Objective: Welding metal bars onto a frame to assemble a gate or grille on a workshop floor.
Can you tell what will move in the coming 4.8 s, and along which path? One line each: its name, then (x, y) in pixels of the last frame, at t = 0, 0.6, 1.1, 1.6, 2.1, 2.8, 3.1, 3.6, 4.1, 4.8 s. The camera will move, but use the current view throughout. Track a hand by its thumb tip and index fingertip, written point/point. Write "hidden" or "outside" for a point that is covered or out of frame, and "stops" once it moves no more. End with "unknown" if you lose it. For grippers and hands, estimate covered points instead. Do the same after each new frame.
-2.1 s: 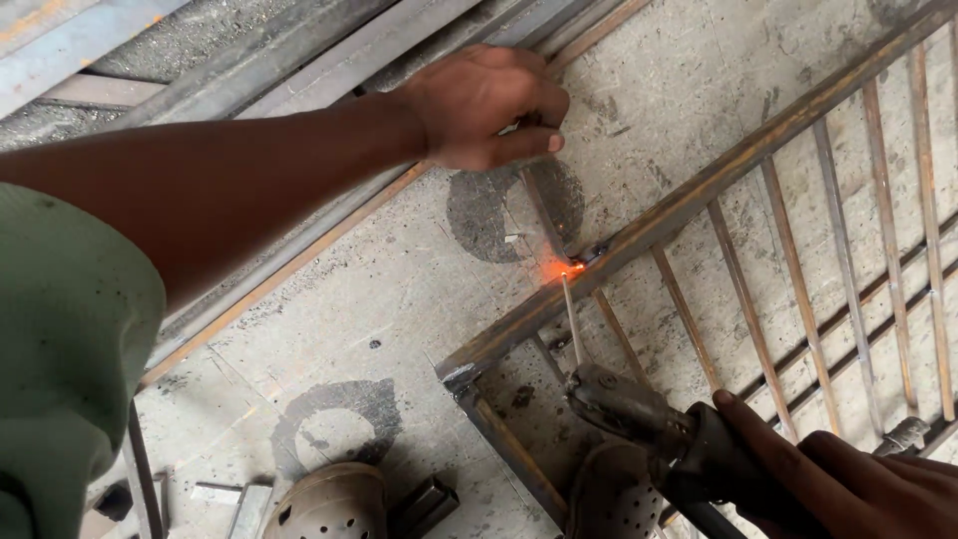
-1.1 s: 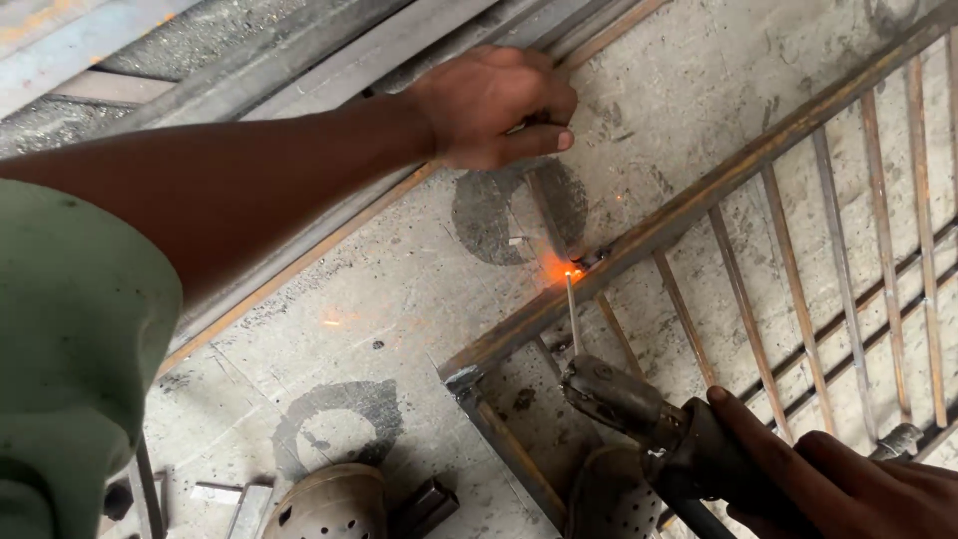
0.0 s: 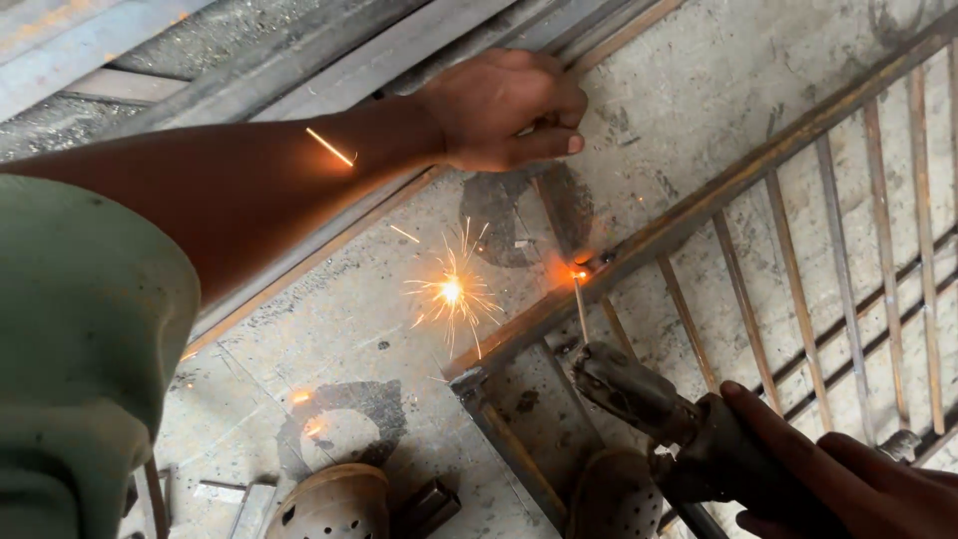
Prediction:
black welding electrode holder with cable: (707, 442) (725, 428) (717, 427) (723, 450) (815, 372) (815, 354) (815, 352) (811, 342) (811, 336) (810, 334)
left hand: (576, 147)/(540, 133) (573, 148)/(552, 127) (571, 142)/(551, 123) (575, 139)/(558, 118) (562, 148)/(539, 124) (563, 147)/(548, 120) stops
right hand: (751, 514)/(735, 395) (757, 498)/(753, 378) (734, 502)/(741, 374) (769, 496)/(760, 368) (849, 446)/(853, 362) (824, 415)/(825, 334) (830, 424)/(822, 337) (825, 408)/(812, 330) stops

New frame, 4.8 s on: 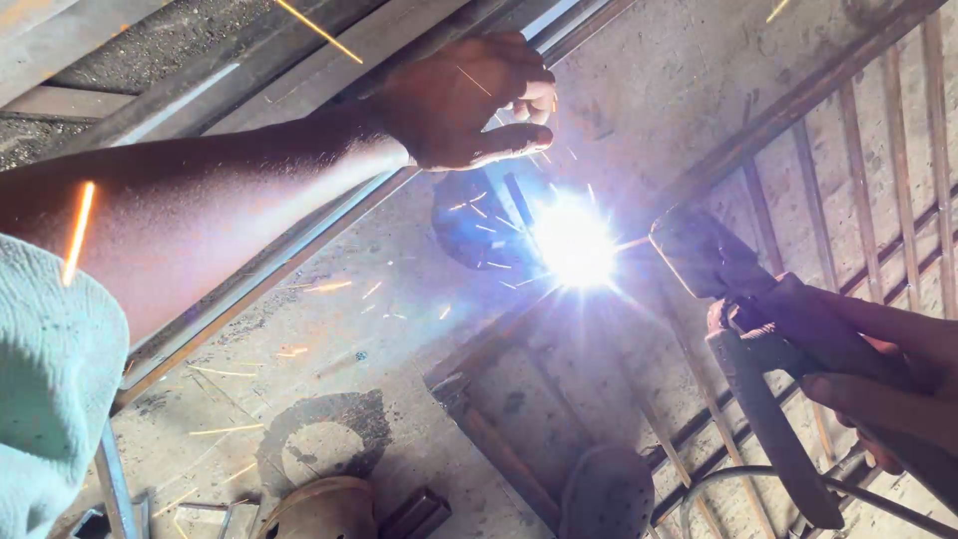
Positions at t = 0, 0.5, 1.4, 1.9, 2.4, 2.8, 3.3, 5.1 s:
black welding electrode holder with cable: (796, 322) (785, 327) (765, 308) (760, 280) (759, 288) (768, 284) (768, 284) hidden
short steel tube piece: (416, 515) (416, 515) hidden hidden hidden hidden hidden (438, 532)
left hand: (547, 146)/(526, 124) (543, 147)/(523, 120) (548, 144)/(557, 62) (551, 146)/(557, 60) (540, 152)/(551, 62) (541, 148)/(543, 64) (543, 148)/(556, 55) (401, 520)/(386, 491)
right hand: (818, 392)/(803, 312) (800, 397)/(793, 311) (788, 319)/(771, 301) (791, 298)/(748, 275) (784, 323)/(762, 285) (781, 323)/(743, 292) (774, 333)/(748, 284) unknown

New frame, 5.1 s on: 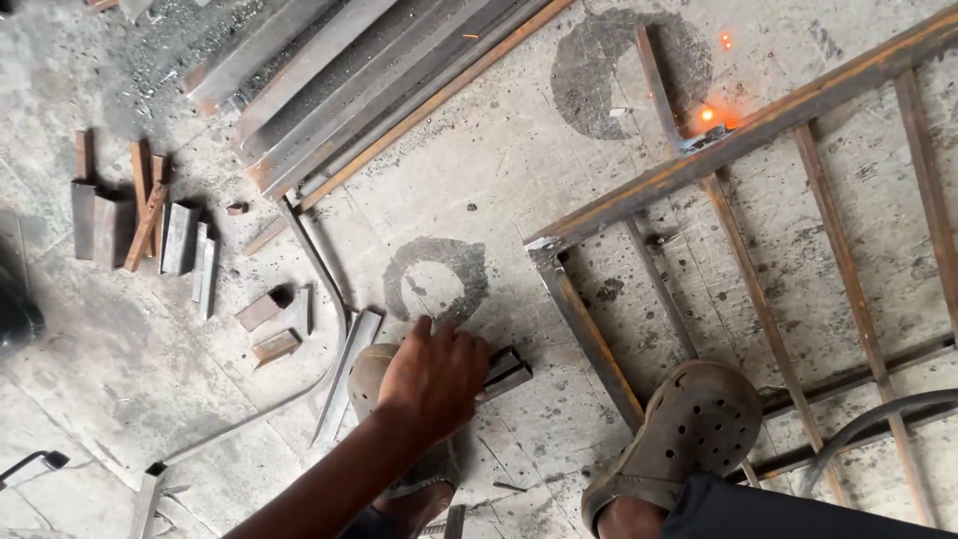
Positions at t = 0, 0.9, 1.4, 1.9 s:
black welding electrode holder with cable: hidden hidden outside (790, 405)
short steel tube piece: (501, 373) (443, 235) hidden hidden
left hand: (480, 375)/(472, 350) (490, 302)/(483, 275) outside (783, 435)/(769, 370)

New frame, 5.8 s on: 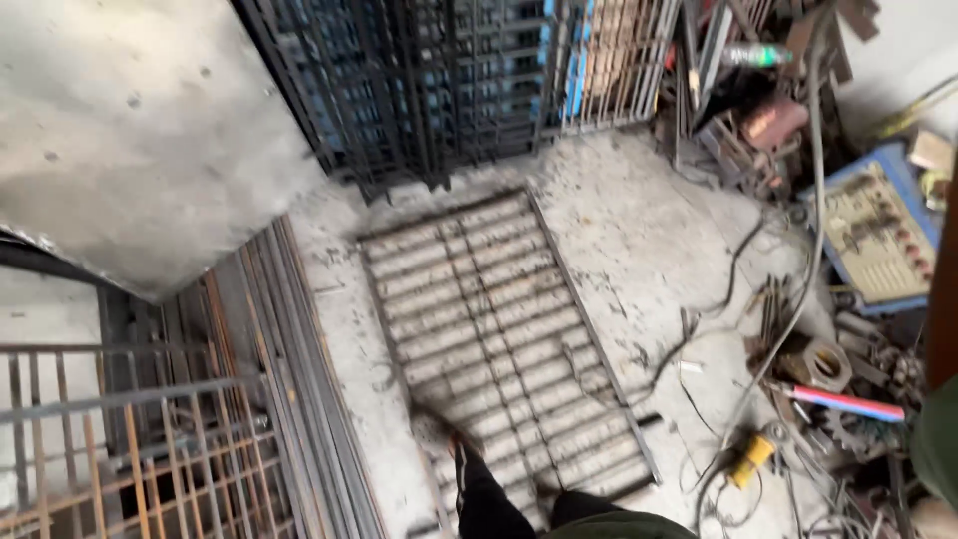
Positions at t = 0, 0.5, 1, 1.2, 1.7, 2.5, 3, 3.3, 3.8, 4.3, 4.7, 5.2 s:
black welding electrode holder with cable: hidden (532, 154) (407, 189) (396, 220) (416, 253) (433, 281) (397, 284) (385, 287) stops
thin light metal rod: (326, 289) (326, 289) (326, 289) (326, 289) (350, 304) (368, 267) stops

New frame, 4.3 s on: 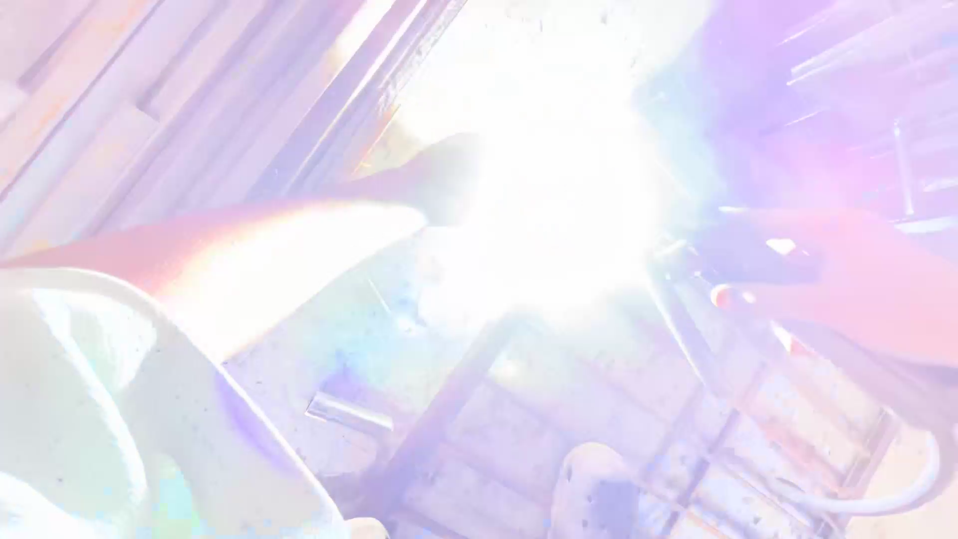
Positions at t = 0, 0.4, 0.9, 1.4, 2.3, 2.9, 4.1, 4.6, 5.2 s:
black welding electrode holder with cable: (741, 255) (725, 265) (718, 270) (714, 265) (707, 268) (717, 253) (728, 228) (716, 240) (733, 235)
left hand: (499, 198)/(497, 195) (489, 205)/(498, 191) (485, 183)/(485, 192) (505, 185)/(481, 198) (484, 215)/(491, 190) (482, 201)/(492, 192) (497, 191)/(484, 190) stops
right hand: (717, 310)/(725, 231) (721, 317)/(730, 243) (714, 320)/(715, 250) (709, 310)/(713, 242) (705, 319)/(705, 243) (716, 306)/(720, 232) (722, 258)/(731, 217) (707, 265)/(708, 232) (741, 276)/(722, 228)

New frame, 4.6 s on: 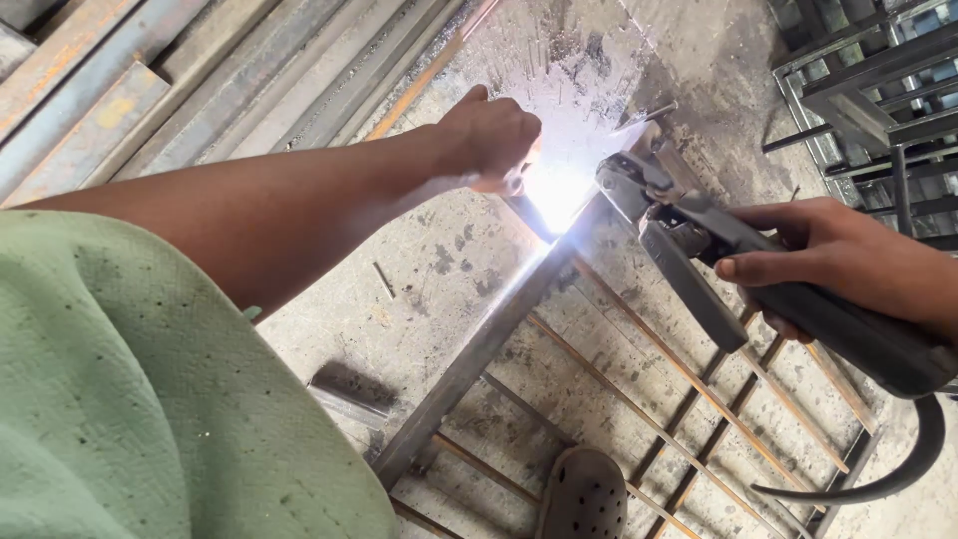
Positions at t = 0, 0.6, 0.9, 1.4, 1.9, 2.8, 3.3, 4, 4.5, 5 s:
black welding electrode holder with cable: (730, 247) (748, 243) (650, 357) (630, 341) (612, 357) (607, 367) (635, 325) (728, 283) (720, 284) (718, 287)
left hand: (517, 191)/(511, 179) (512, 192)/(513, 173) (503, 183)/(511, 173) (497, 168)/(516, 169) (493, 166)/(515, 169) (475, 147)/(515, 176) (466, 145)/(513, 166) (575, 136)/(540, 160) (708, 400)/(688, 425) (712, 413)/(687, 438)
right hand: (722, 271)/(721, 240) (755, 283)/(735, 236) (671, 425)/(636, 308) (651, 404)/(636, 296) (636, 399)/(633, 292) (629, 429)/(613, 318) (630, 381)/(640, 270) (739, 312)/(728, 261) (718, 320)/(711, 275) (719, 327)/(708, 278)

